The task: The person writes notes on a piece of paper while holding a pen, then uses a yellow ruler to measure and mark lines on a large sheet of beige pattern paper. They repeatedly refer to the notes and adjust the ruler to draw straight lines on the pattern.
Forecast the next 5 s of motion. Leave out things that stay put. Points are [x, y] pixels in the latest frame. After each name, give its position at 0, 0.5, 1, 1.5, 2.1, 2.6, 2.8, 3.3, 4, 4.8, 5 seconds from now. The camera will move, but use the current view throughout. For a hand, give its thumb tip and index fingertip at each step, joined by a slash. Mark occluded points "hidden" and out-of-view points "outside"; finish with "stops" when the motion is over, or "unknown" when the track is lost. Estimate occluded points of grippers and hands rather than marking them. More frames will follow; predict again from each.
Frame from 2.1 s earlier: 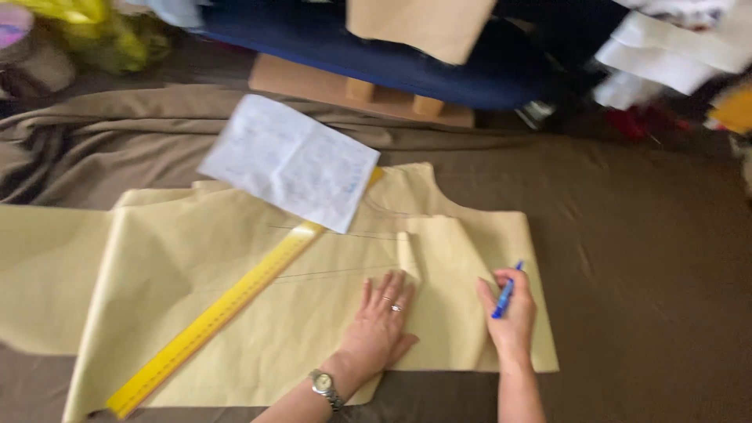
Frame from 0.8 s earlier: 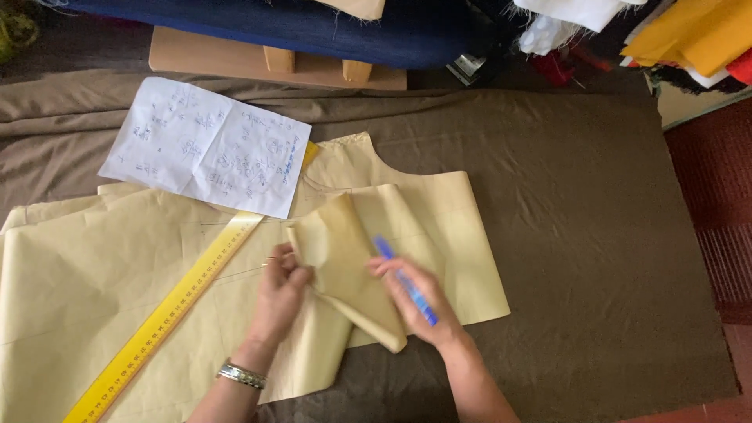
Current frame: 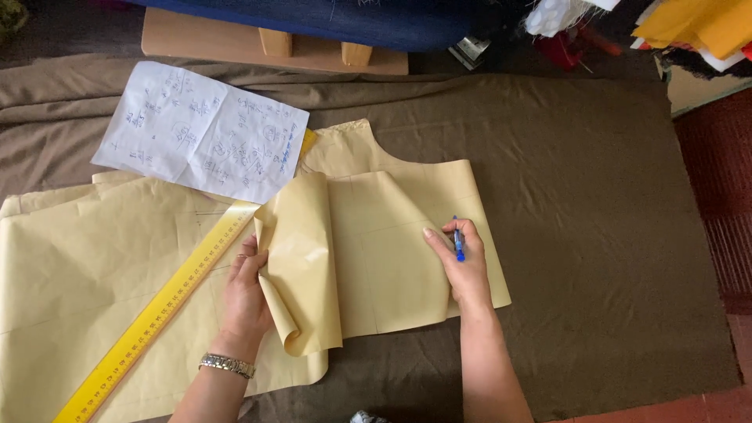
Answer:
blue ballpoint pen: [458, 240] [453, 227] [454, 234] [465, 224] [327, 254] [309, 268] [307, 278] [317, 262] [346, 269] [402, 228] [402, 231]
yellow ruler: [182, 282] [182, 282] [182, 282] [182, 282] [182, 282] [180, 286] [175, 293] [171, 259] [310, 307] [343, 311] [341, 305]
large beige pattern piece with drawn lines: [147, 296] [148, 298] [147, 297] [147, 308] [137, 317] stops
beige pattern piece with curled end: [301, 261] [303, 260] [285, 266] [282, 269] [268, 273] [274, 267] [268, 266] [310, 257] [312, 269] stops
left hand: [261, 257]/[259, 237] [261, 253]/[247, 226] [246, 261]/[246, 259] [249, 261]/[248, 256] [244, 259]/[245, 256] [200, 267]/[179, 245] [189, 303]/[158, 281] [143, 372]/[124, 374] [326, 418]/[300, 399] [360, 398]/[336, 375] [357, 393]/[334, 372]
right hand: [429, 230]/[446, 228] [437, 235]/[445, 222] [433, 233]/[445, 226] [456, 213]/[450, 209] [291, 279]/[293, 238] [277, 297]/[276, 247] [292, 281]/[278, 275] [295, 292]/[297, 262] [327, 282]/[322, 269] [387, 232]/[378, 227] [388, 234]/[378, 230]

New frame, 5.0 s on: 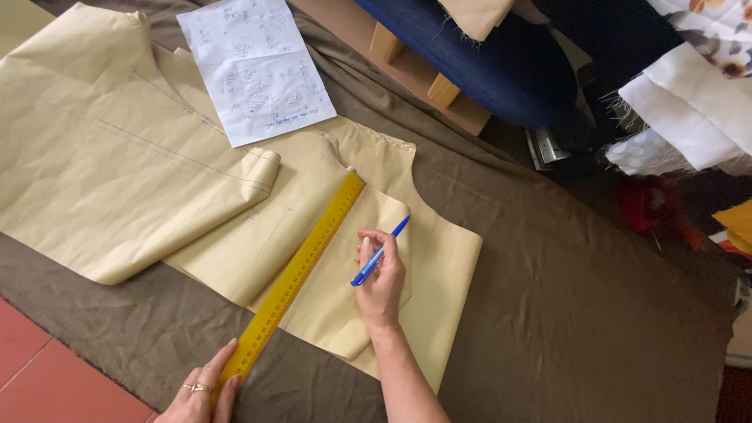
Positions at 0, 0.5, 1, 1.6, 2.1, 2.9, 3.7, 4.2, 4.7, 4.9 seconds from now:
blue ballpoint pen: [381, 250] [382, 253] [384, 253] [383, 254] [435, 305] [473, 293] stops
yellow ruler: [287, 288] [289, 287] [292, 286] [294, 281] [284, 297] [352, 321] [372, 325] [382, 319] [388, 320] [389, 320]
left hand: [234, 375]/[230, 337] [238, 383]/[232, 341] [245, 383]/[236, 342] [247, 382]/[240, 342] [233, 387]/[229, 349] [307, 420]/[301, 382] [336, 419]/[331, 381] outside/[340, 383] [347, 422]/[343, 382] [348, 422]/[345, 381]
right hand: [366, 242]/[361, 236] [367, 245]/[362, 240] [368, 245]/[363, 240] [367, 245]/[363, 241] [410, 294]/[421, 281] [466, 281]/[453, 268] [461, 279]/[456, 266] stops

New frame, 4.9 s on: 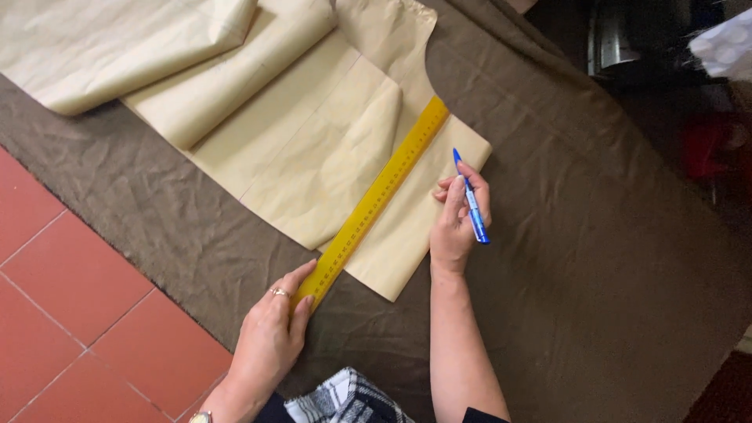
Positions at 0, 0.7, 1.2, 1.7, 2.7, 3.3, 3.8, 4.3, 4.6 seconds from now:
blue ballpoint pen: [470, 196] [473, 197] [477, 201] [421, 194] outside [83, 20] outside outside outside
yellow ruler: [365, 210] [357, 220] [150, 106] [352, 84] [272, 76] stops
left hand: [308, 299]/[312, 263] [297, 306]/[300, 269] [160, 226]/[139, 188] [300, 139]/[315, 114] outside outside outside/[134, 5] outside/[129, 2] outside/[127, 1]
right hand: [459, 181]/[458, 167] [464, 180]/[463, 167] [474, 181]/[470, 164] [412, 176]/[414, 155] outside [102, 21]/outside outside outside outside

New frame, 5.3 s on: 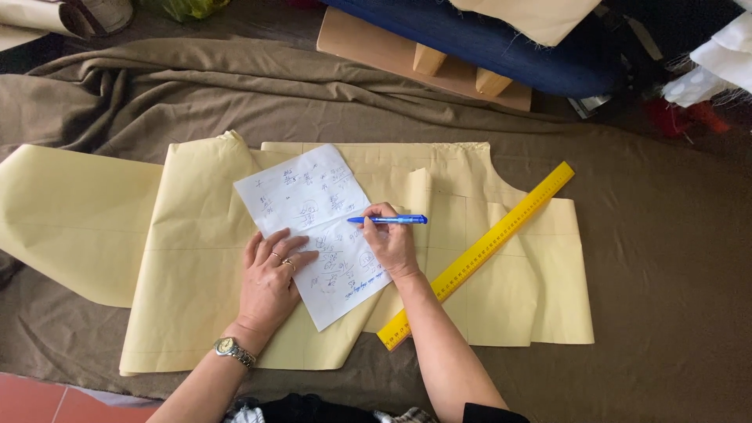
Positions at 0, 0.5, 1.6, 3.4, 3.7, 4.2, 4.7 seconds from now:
blue ballpoint pen: [388, 220] [388, 220] [390, 216] [389, 212] [388, 214] [389, 215] [450, 219]
left hand: [302, 264]/[317, 258] [301, 263]/[316, 258] [307, 265]/[314, 254] [294, 279]/[301, 255] [292, 258]/[310, 250] [296, 262]/[311, 253] [301, 264]/[312, 253]
right hand: [363, 218]/[362, 217] [364, 219]/[361, 218] [368, 215]/[365, 217] [371, 212]/[365, 216] [370, 212]/[365, 217] [371, 213]/[365, 218] [434, 200]/[429, 191]

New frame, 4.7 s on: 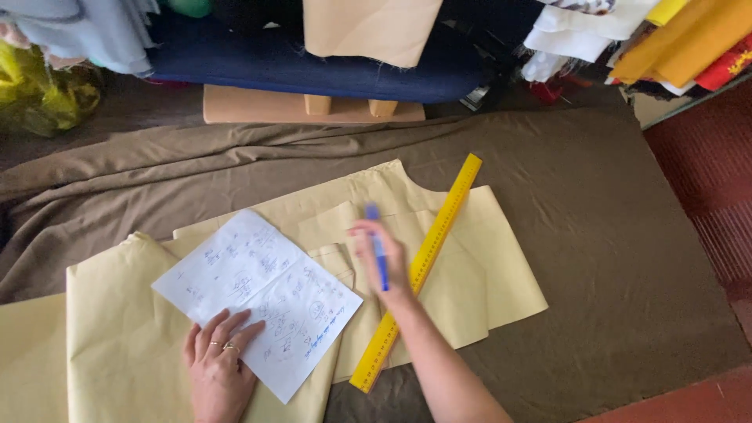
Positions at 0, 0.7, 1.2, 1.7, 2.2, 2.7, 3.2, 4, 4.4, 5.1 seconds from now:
blue ballpoint pen: [378, 247] [435, 258] [457, 289] [429, 282] [400, 274] [399, 281] [389, 295] [503, 276] [527, 261] [392, 274]
yellow ruler: [419, 268] [423, 272] [438, 306] [355, 288] [221, 296] [238, 292] [203, 293] [470, 255] [505, 256] [498, 254]
white sheet of handwritten notes: [257, 301] [234, 295] [235, 295] [235, 295] [235, 295] [235, 295] [235, 295] [234, 299] [197, 255] [222, 238]
left hand: [251, 341]/[259, 326] [181, 350]/[202, 334] [289, 360]/[288, 337] [371, 358]/[331, 312] [249, 396]/[215, 394] [256, 389]/[228, 382] [249, 377]/[210, 377] [238, 346]/[171, 339] [172, 316]/[169, 330] [339, 355]/[290, 310]
right hand: [357, 235]/[352, 226] [412, 273]/[435, 241] [439, 286]/[449, 268] [408, 265]/[395, 265] [373, 267]/[373, 265] [369, 273]/[374, 268] [357, 285]/[359, 280] [485, 287]/[484, 289] [510, 271]/[510, 277] [362, 278]/[364, 260]

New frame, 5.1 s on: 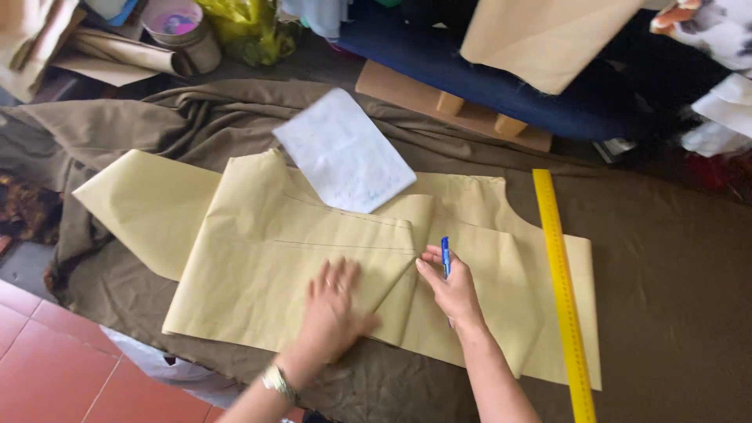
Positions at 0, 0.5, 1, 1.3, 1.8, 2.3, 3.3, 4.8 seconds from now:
blue ballpoint pen: [448, 273] [422, 282] [495, 290] [550, 309] [537, 310] [421, 300] [553, 321] [471, 300]
large beige pattern piece with drawn lines: [288, 256] [282, 261] [367, 278] [433, 292] [431, 294] [383, 312] [361, 308] [252, 213]
left hand: [372, 317]/[352, 260] [342, 330]/[353, 288] [334, 284]/[326, 261] [243, 261]/[207, 235] [331, 264]/[319, 252] [348, 264]/[366, 266] [250, 262]/[252, 244] [125, 239]/[121, 199]
right hand: [420, 262]/[429, 249] [390, 269]/[396, 269] [472, 269]/[484, 276] [528, 284]/[534, 286] [514, 283]/[531, 293] [396, 306]/[412, 317] [535, 292]/[537, 301] [448, 273]/[454, 280]

